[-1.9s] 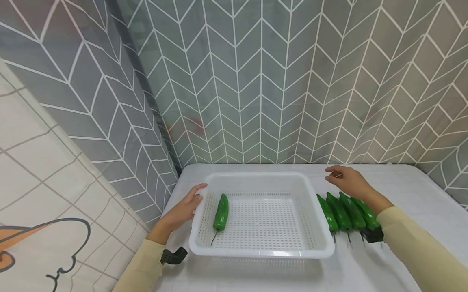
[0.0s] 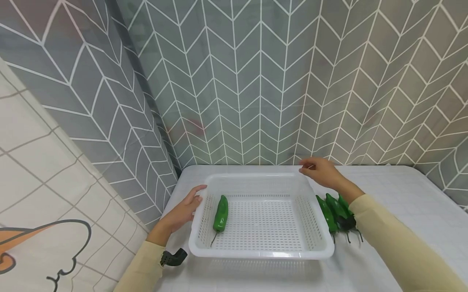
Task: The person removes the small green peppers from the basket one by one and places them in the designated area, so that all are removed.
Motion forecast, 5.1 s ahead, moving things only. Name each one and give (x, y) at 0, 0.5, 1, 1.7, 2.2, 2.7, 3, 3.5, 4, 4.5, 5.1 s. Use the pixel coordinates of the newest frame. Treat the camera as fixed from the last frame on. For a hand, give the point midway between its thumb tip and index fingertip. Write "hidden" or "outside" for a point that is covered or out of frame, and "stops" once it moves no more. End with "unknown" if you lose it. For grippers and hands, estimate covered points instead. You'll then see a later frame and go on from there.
right hand: (300, 168) (291, 169) (287, 165) (272, 167) (261, 171) (252, 176) (247, 179) (240, 186) (234, 193) (229, 199) (226, 203)

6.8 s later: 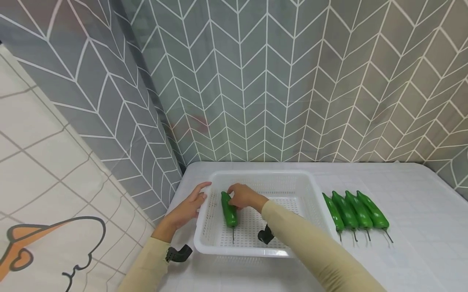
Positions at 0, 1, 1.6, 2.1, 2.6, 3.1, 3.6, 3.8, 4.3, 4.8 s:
green pepper: (229, 209) (236, 200) (247, 194) (252, 192) (260, 189) (267, 186) (277, 184) (280, 183) (287, 180) (296, 177)
right hand: (226, 201) (233, 191) (244, 184) (250, 182) (258, 178) (265, 176) (276, 174) (279, 173) (286, 170) (296, 166)

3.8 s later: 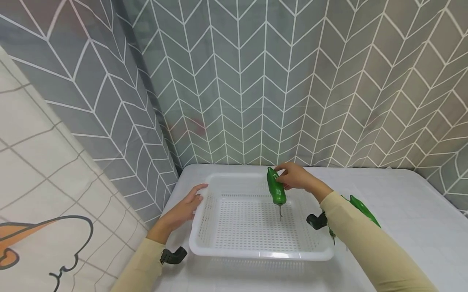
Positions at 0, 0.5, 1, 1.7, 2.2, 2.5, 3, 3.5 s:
green pepper: (276, 187) (283, 184) (291, 181) (304, 178) (314, 179) (320, 179) (331, 181) (343, 186)
right hand: (275, 177) (282, 173) (291, 170) (304, 167) (314, 167) (320, 168) (332, 170) (344, 174)

